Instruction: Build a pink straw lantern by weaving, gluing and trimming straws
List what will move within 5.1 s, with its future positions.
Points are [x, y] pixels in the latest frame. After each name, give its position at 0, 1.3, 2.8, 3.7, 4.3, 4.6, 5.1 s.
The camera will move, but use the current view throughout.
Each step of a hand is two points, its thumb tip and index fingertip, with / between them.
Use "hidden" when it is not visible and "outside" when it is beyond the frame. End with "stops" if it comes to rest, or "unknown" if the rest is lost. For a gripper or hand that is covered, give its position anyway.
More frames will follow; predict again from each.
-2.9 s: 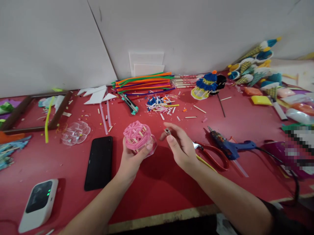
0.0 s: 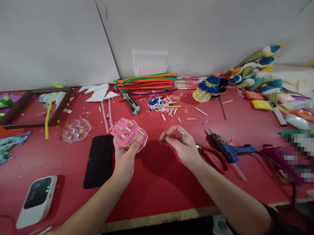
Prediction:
pink woven lantern: [128, 134] [136, 135] [146, 136] [151, 137] stops
red lighter: [176, 134] [168, 135] [176, 139] [174, 143] [186, 145] [184, 145] [181, 144]
left hand: [141, 135]/[129, 127] [151, 142]/[135, 131] [154, 148]/[141, 133] [155, 151]/[142, 132] [154, 150]/[139, 129] [154, 151]/[141, 129] [155, 150]/[142, 129]
right hand: [164, 136]/[168, 135] [163, 140]/[166, 135] [170, 142]/[171, 138] [169, 146]/[172, 148] [168, 140]/[168, 144] [164, 141]/[164, 144] [165, 140]/[165, 145]

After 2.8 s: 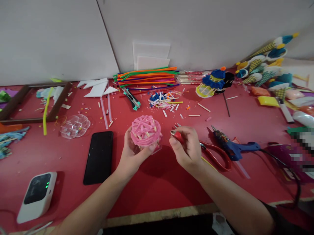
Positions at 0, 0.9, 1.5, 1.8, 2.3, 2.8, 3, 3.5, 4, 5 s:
pink woven lantern: [146, 133] [151, 134] [151, 135] [152, 135] [152, 136] [151, 137] [153, 136] [152, 135] [152, 135] [150, 138]
red lighter: [178, 136] [176, 140] [189, 143] [186, 142] [183, 141] [184, 142] [183, 141] [174, 153] [176, 153] [179, 151]
left hand: [155, 145]/[141, 129] [156, 148]/[142, 128] [154, 147]/[139, 125] [154, 148]/[141, 125] [155, 148]/[142, 126] [153, 150]/[142, 126] [154, 156]/[143, 129] [146, 142]/[147, 139] [148, 143]/[149, 145] [150, 148]/[150, 143]
right hand: [171, 139]/[172, 135] [170, 143]/[173, 146] [169, 137]/[169, 141] [165, 138]/[165, 141] [166, 137]/[166, 143] [163, 140]/[165, 144] [164, 138]/[164, 143] [159, 147]/[156, 149] [161, 147]/[159, 149] [161, 147]/[159, 147]

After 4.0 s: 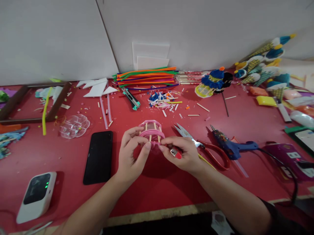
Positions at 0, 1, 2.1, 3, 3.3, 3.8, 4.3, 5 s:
pink woven lantern: [152, 135] [150, 137] [151, 141] [154, 146] [154, 148] [154, 149] [153, 149] [148, 149]
red lighter: [175, 153] [179, 151] [172, 131] [177, 132] [173, 129] [170, 132] [167, 114] [122, 120]
left hand: [147, 143]/[149, 145] [150, 148]/[150, 143] [142, 139]/[144, 130] [153, 153]/[152, 132] [159, 159]/[151, 130] [162, 157]/[154, 135] [161, 161]/[152, 134] [160, 176]/[141, 130]
right hand: [160, 147]/[158, 149] [160, 146]/[158, 147] [163, 134]/[164, 129] [167, 135]/[169, 133] [171, 127]/[168, 129] [169, 127]/[168, 126] [166, 118]/[164, 109] [121, 99]/[120, 97]

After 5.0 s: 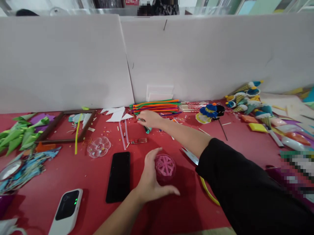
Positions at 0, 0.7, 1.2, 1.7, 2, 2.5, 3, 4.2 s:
bunch of pink pipe cleaners: hidden hidden hidden hidden hidden [165, 100] [151, 101] [149, 106]
left hand: [178, 193]/[160, 151] [146, 109]/[148, 108] [151, 112]/[152, 107] [151, 114]/[151, 109] [151, 114]/[152, 110] [153, 115]/[153, 110] [152, 114]/[152, 108] [147, 110]/[147, 108]
right hand: [139, 123]/[138, 121] [158, 108]/[154, 106] [159, 104]/[156, 105] [155, 105]/[155, 105] [154, 108]/[155, 104] [159, 99]/[156, 99] [157, 100]/[155, 102] [155, 111]/[153, 109]

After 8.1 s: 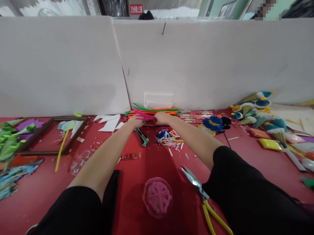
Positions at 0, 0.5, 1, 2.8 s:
bunch of pink pipe cleaners: [145, 116] [150, 106] [146, 111] [147, 111]
right hand: [154, 126]/[154, 122] [157, 114]/[158, 110] [151, 119]/[153, 116] [153, 118]/[154, 115]

